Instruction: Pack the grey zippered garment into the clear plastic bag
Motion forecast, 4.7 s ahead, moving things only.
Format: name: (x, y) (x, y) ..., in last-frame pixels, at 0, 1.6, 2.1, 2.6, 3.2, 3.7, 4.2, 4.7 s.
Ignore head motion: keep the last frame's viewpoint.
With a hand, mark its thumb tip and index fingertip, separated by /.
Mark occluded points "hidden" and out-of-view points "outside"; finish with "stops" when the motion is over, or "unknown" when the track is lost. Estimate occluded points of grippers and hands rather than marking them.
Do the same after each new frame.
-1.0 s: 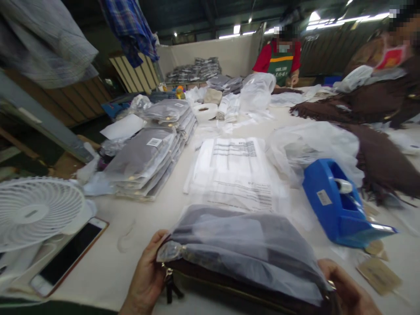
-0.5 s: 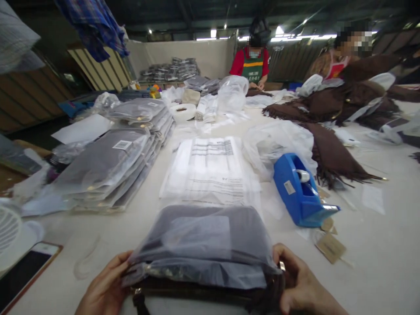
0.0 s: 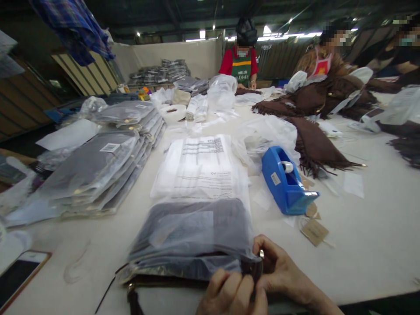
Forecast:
dark zippered pouch-like garment: (194, 242) (188, 238) (188, 236) (188, 234) (172, 234) (174, 239) (189, 225) (200, 222)
clear plastic bag: (196, 229) (193, 223) (203, 223) (190, 218) (171, 214) (176, 219) (192, 213) (202, 218)
right hand: (261, 298)/(259, 257) (256, 279)/(252, 282) unknown

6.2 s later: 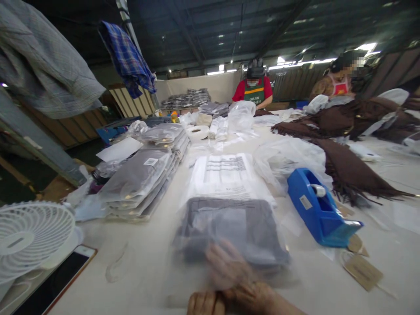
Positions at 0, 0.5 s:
right hand: (213, 279)/(207, 271) (221, 256)/(213, 240)

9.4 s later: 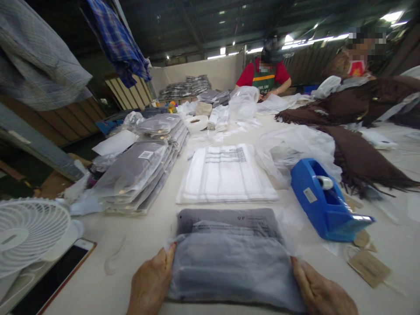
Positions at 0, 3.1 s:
right hand: (309, 283)/(285, 263) (366, 270)/(367, 278)

